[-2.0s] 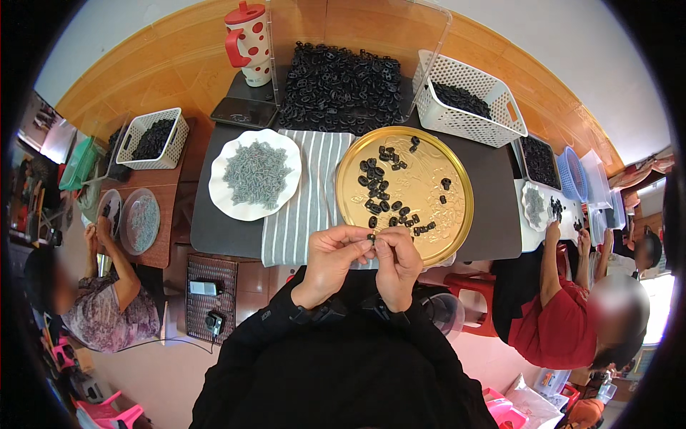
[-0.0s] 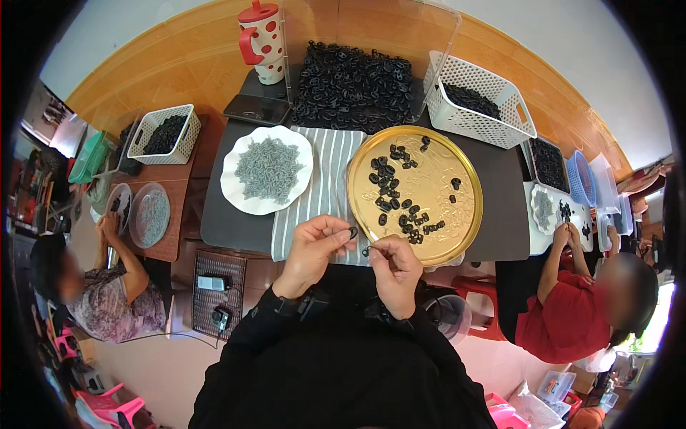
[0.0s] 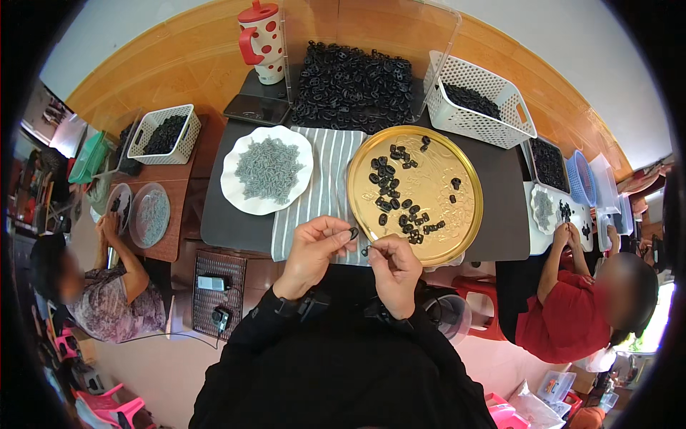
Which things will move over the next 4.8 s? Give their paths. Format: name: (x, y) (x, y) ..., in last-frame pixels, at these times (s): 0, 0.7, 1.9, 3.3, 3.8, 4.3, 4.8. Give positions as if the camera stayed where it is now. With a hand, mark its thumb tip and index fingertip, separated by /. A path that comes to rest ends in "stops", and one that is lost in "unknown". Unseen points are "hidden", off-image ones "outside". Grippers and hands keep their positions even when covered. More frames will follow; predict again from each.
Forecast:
black oval plastic shell: (353, 233) (359, 240) (361, 245) hidden hidden hidden hidden
left hand: (347, 233)/(349, 229) (351, 240)/(355, 233) (363, 257)/(364, 240) (355, 256)/(357, 230) (344, 249)/(347, 235) (347, 251)/(352, 239) (370, 249)/(378, 237)
right hand: (372, 251)/(375, 246) (371, 251)/(375, 245) (373, 247)/(375, 240) (470, 161)/(465, 157) (419, 176)/(415, 169) (387, 196)/(385, 192) (385, 252)/(385, 244)

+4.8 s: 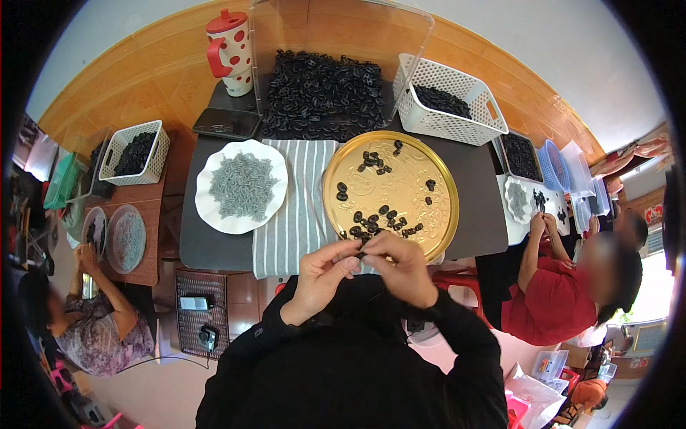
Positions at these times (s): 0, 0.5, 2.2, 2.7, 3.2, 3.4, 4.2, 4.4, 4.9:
black oval plastic shell: (360, 253) hidden (319, 239) stops
small black plastic insert: hidden hidden (348, 263) (348, 261) (347, 261) (347, 261) (378, 242) hidden hidden
left hand: (352, 259)/(359, 246) (321, 238)/(321, 235) (340, 261)/(347, 259) (341, 260)/(346, 258) (341, 259)/(346, 258) (341, 259)/(346, 258) (373, 246)/(379, 242) stops
right hand: (367, 260)/(366, 253) (382, 232)/(381, 227) (413, 233)/(410, 228) (407, 236)/(402, 231) (403, 237)/(396, 227) (400, 238)/(396, 234) (393, 236)/(389, 245) (391, 237)/(388, 246) (388, 239)/(385, 247)

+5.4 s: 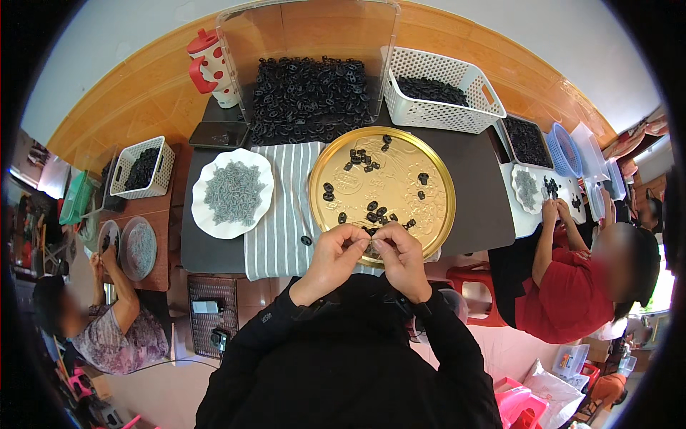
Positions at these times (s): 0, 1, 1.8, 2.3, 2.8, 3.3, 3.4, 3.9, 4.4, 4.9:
black oval plastic shell: (305, 240) (305, 240) (305, 240) (305, 240) (305, 240) (305, 240) (304, 240) (302, 250) (313, 249) (318, 251)
small black plastic insert: hidden (370, 241) (359, 254) (357, 257) (350, 256) (291, 246) (288, 248) (282, 248) (296, 259) (313, 263)
left hand: (365, 242)/(369, 241) (365, 241)/(370, 238) (353, 255)/(365, 244) (352, 259)/(364, 248) (342, 255)/(350, 244) (286, 249)/(289, 239) (284, 251)/(287, 241) (277, 252)/(280, 241) (293, 262)/(296, 243) (309, 266)/(314, 246)
right hand: (377, 242)/(377, 242) (384, 241)/(384, 240) (372, 254)/(373, 251) (367, 256)/(369, 254) (361, 252)/(360, 249) (327, 252)/(323, 238) (319, 249)/(317, 236) (320, 260)/(314, 246) (322, 252)/(317, 247) (328, 251)/(322, 243)

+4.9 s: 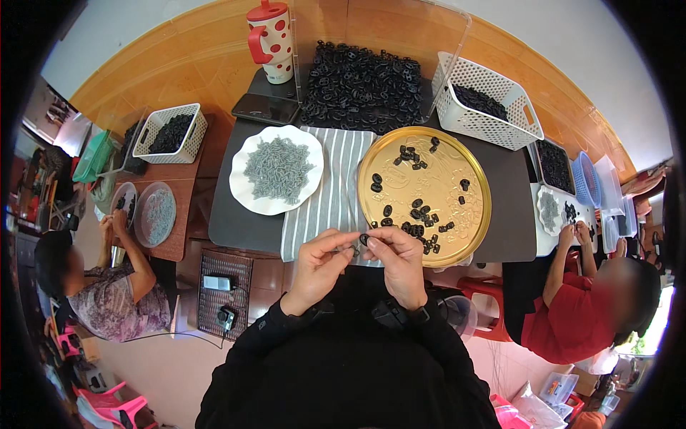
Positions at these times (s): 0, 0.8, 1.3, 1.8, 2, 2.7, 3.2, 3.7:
black oval plastic shell: (364, 239) (361, 244) (364, 245) (362, 244) (363, 247) (366, 253) (371, 263) hidden
small black plastic insert: (356, 251) (358, 249) (361, 248) (361, 248) (361, 249) (365, 255) (369, 265) hidden
left hand: (350, 254)/(360, 234) (353, 251)/(361, 234) (358, 254)/(365, 235) (357, 253)/(363, 235) (357, 254)/(362, 235) (360, 262)/(366, 242) (366, 269)/(373, 252) (359, 256)/(363, 233)
right hand: (372, 241)/(368, 232) (368, 246)/(364, 240) (372, 245)/(369, 241) (367, 254)/(365, 241) (367, 256)/(367, 240) (370, 260)/(373, 246) (376, 265)/(378, 255) (488, 148)/(485, 144)

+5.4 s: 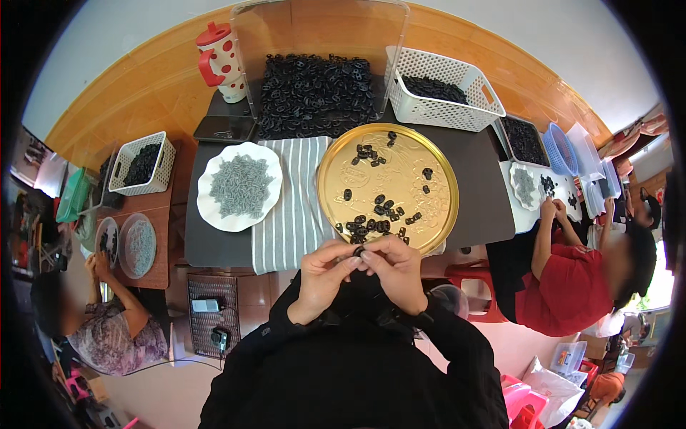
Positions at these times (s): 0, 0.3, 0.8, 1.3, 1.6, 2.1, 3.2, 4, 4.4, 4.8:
black oval plastic shell: (358, 251) (320, 237) hidden hidden hidden (316, 232) hidden hidden hidden hidden
left hand: (355, 258)/(360, 246) (316, 240)/(319, 232) (337, 230)/(335, 224) (339, 223)/(337, 215) (339, 226)/(334, 222) (370, 238)/(373, 225) (341, 217)/(334, 214) (344, 240)/(350, 231) (342, 242)/(346, 233) (341, 246)/(345, 236)
right hand: (367, 253)/(367, 247) (403, 238)/(402, 235) (400, 235)/(400, 231) (389, 244)/(387, 237) (390, 241)/(388, 235) (392, 234)/(389, 232) (394, 236)/(394, 235) (364, 236)/(363, 234) (356, 239)/(355, 237) (354, 244)/(353, 243)

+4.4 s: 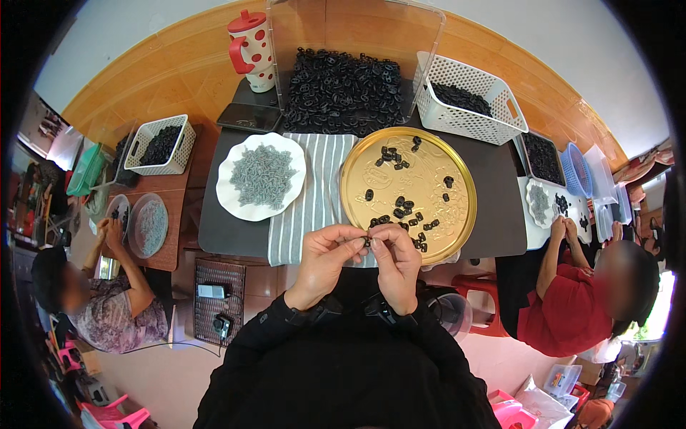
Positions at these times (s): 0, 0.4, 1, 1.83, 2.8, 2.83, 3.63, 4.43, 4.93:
black oval plastic shell: hidden hidden (332, 231) (345, 234) hidden hidden (345, 238) (345, 244) (345, 246)
small black plastic insert: (367, 241) (366, 247) (312, 234) (338, 250) (316, 243) (314, 241) (320, 248) (338, 251) (345, 251)
left hand: (360, 242)/(366, 233) (359, 245)/(364, 236) (309, 242)/(310, 228) (330, 248)/(333, 242) (313, 243)/(312, 234) (309, 242)/(309, 233) (315, 245)/(315, 234) (335, 250)/(336, 237) (338, 252)/(340, 238)
right hand: (375, 240)/(374, 238) (373, 245)/(372, 244) (348, 246)/(343, 232) (354, 240)/(352, 232) (353, 250)/(346, 247) (350, 251)/(343, 247) (352, 243)/(349, 232) (353, 249)/(351, 238) (354, 251)/(350, 244)

